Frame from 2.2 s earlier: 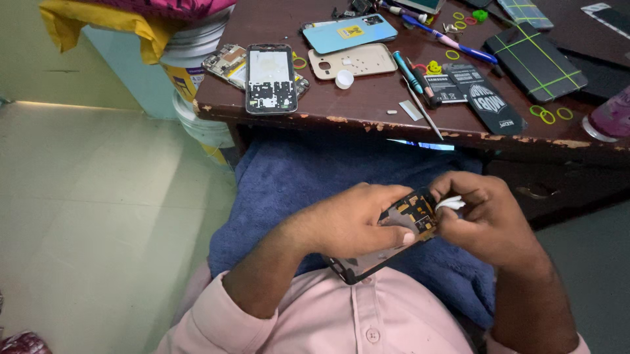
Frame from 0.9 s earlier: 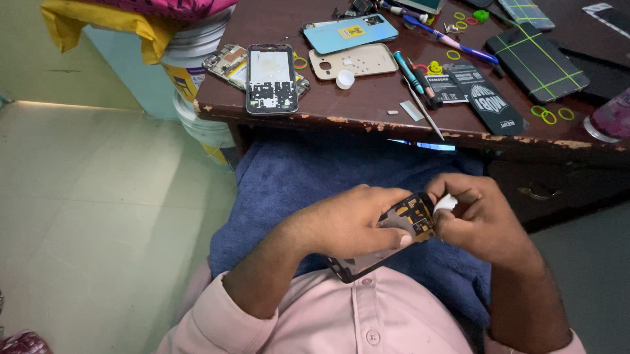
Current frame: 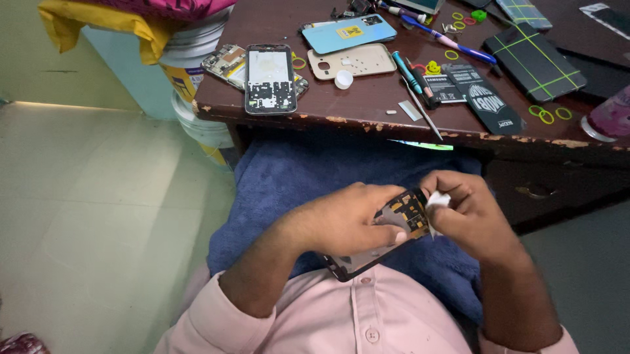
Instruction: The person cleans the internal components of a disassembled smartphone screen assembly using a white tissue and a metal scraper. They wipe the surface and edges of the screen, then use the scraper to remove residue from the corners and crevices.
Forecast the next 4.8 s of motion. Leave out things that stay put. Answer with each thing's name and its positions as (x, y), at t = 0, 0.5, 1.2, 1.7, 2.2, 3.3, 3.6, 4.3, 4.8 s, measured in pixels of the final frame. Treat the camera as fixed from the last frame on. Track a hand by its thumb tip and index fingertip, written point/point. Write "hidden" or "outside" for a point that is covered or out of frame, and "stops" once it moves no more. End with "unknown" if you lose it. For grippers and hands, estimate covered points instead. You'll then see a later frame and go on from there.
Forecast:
black smartphone screen assembly: (377, 235) (377, 245) (375, 252) (380, 251) (373, 240) (374, 234) stops
left hand: (400, 239)/(398, 214) (405, 252)/(405, 230) (399, 263)/(403, 237) (404, 260)/(407, 240) (398, 245)/(392, 225) (398, 238)/(395, 217) (398, 239)/(393, 222) (399, 239)/(404, 208) (397, 235)/(400, 209)
right hand: (432, 214)/(424, 208) (433, 224)/(429, 219) (429, 223)/(422, 218) (440, 198)/(431, 195) (428, 215)/(424, 198) (430, 211)/(417, 202) (430, 210)/(419, 203) (435, 195)/(426, 188) (431, 205)/(423, 183)

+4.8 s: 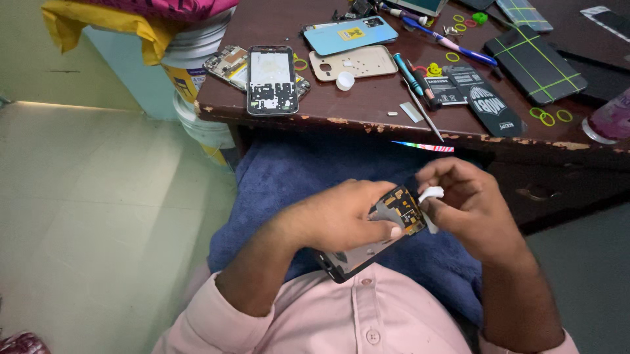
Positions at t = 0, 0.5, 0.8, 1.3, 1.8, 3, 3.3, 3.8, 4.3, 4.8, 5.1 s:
black smartphone screen assembly: (371, 235) (368, 239) (371, 238) (371, 232) (380, 237) (347, 134) (351, 139) (356, 140) (364, 144) stops
white tissue: (427, 203) (426, 207) (426, 206) (429, 208) (431, 196) (391, 194) (399, 197) (394, 204) (389, 206) (385, 202) (392, 202)
left hand: (396, 236)/(400, 210) (392, 243)/(388, 221) (398, 242)/(398, 214) (394, 236)/(399, 211) (386, 235)/(394, 212) (356, 130)/(354, 112) (359, 133)/(358, 115) (366, 136)/(363, 115) (376, 143)/(372, 124) stops
right hand: (430, 206)/(422, 184) (425, 219)/(413, 205) (424, 211)/(414, 203) (426, 216)/(406, 189) (425, 198)/(420, 201) (402, 184)/(392, 177) (403, 188)/(398, 182) (398, 193)/(393, 186) (394, 198)/(382, 194) (392, 191)/(382, 192) (400, 191)/(391, 192)

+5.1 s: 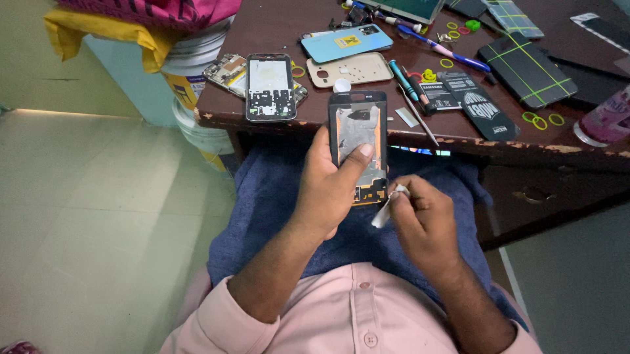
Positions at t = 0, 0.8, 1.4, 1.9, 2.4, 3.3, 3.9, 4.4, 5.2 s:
black smartphone screen assembly: (357, 148) (351, 144) (360, 154) (381, 205) (361, 218) (355, 214) (357, 227) (355, 232) (371, 206)
white tissue: (389, 206) (384, 208) (396, 193) (434, 185) (408, 211) (402, 197) (397, 206) (391, 206) (455, 168)
left hand: (369, 146)/(365, 128) (363, 140)/(356, 121) (367, 154)/(369, 134) (403, 187)/(407, 169) (386, 213)/(383, 199) (385, 207)/(384, 193) (385, 224)/(385, 203) (382, 232)/(380, 211) (388, 191)/(390, 181)
right hand: (397, 195)/(388, 196) (390, 198)/(385, 196) (404, 186)/(396, 180) (444, 176)/(441, 167) (410, 202)/(405, 199) (404, 186)/(403, 197) (399, 196)/(392, 187) (395, 195)/(390, 202) (469, 169)/(466, 160)

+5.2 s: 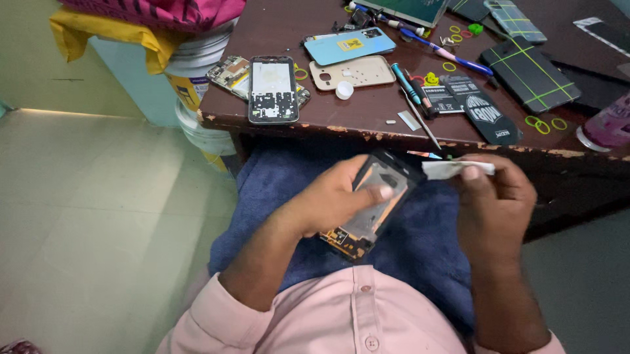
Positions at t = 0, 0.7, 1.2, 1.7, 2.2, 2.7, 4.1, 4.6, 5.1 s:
black smartphone screen assembly: (372, 206) (373, 199) (373, 229) stops
white tissue: (456, 169) (428, 187) (424, 191) (427, 196) stops
left hand: (389, 192)/(391, 181) (394, 184)/(392, 171) (397, 226)/(395, 210) (400, 226)/(394, 216) (400, 229)/(396, 217) (398, 228)/(396, 216) (398, 232)/(392, 220) (397, 230)/(394, 220) (401, 229)/(399, 208)
right hand: (470, 170)/(467, 162) (438, 183)/(434, 174) (417, 195)/(410, 184) (412, 196)/(409, 191) (413, 195)/(412, 192) (411, 199)/(411, 195) (413, 200)/(411, 196) (415, 199)/(410, 196) (432, 195)/(422, 192)

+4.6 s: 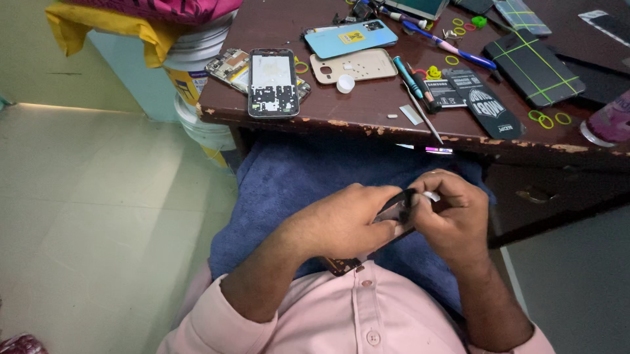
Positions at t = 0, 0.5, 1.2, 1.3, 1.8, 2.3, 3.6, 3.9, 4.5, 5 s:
black smartphone screen assembly: (371, 231) (375, 229) (378, 224) (379, 228) (378, 224) (379, 208) (386, 195) (389, 199) (392, 206) (395, 207)
white tissue: (431, 197) (433, 195) (447, 199) (439, 201) (431, 192) (430, 202) (430, 198) (432, 192) (442, 185) (439, 193)
left hand: (398, 229)/(395, 218) (401, 228)/(400, 206) (403, 218)/(398, 204) (399, 229)/(398, 207) (405, 223)/(398, 201) (403, 194)/(401, 183) (400, 170)/(409, 159) (408, 174)/(416, 163) (412, 189)/(411, 171) (415, 190)/(414, 175)
right hand: (416, 196)/(412, 193) (434, 192)/(423, 190) (453, 174)/(442, 188) (446, 175)/(435, 186) (433, 201)/(419, 190) (442, 183)/(429, 182) (440, 186)/(443, 174) (433, 184)/(442, 168) (438, 185)/(437, 168) (437, 194)/(437, 170)

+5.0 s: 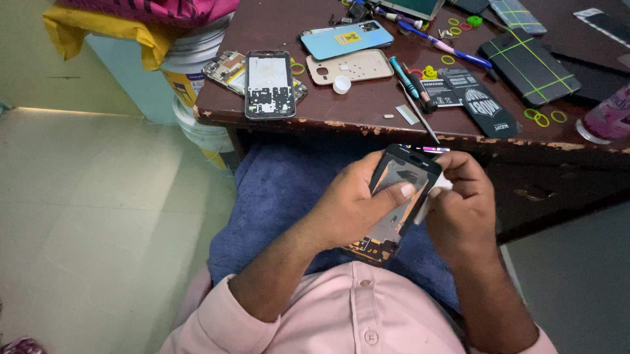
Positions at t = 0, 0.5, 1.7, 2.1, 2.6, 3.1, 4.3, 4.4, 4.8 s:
black smartphone screen assembly: (392, 206) (391, 211) (386, 197) (372, 184) (375, 188) (337, 154) (344, 158) (345, 158) (359, 162)
white tissue: (436, 191) (448, 190) (425, 194) (403, 209) (409, 199) (379, 210) (413, 176) (409, 173) (409, 212)
left hand: (412, 188)/(411, 173) (414, 196)/(415, 181) (402, 173)/(406, 158) (384, 155)/(388, 144) (388, 163)/(390, 147) (335, 124)/(335, 108) (341, 127)/(342, 112) (344, 129)/(346, 114) (360, 133)/(361, 119)
right hand: (434, 191)/(434, 168) (443, 182)/(442, 174) (421, 194)/(415, 186) (402, 214)/(395, 172) (406, 202)/(402, 192) (378, 208)/(373, 190) (423, 177)/(420, 170) (422, 173)/(415, 167) (409, 212)/(407, 203)

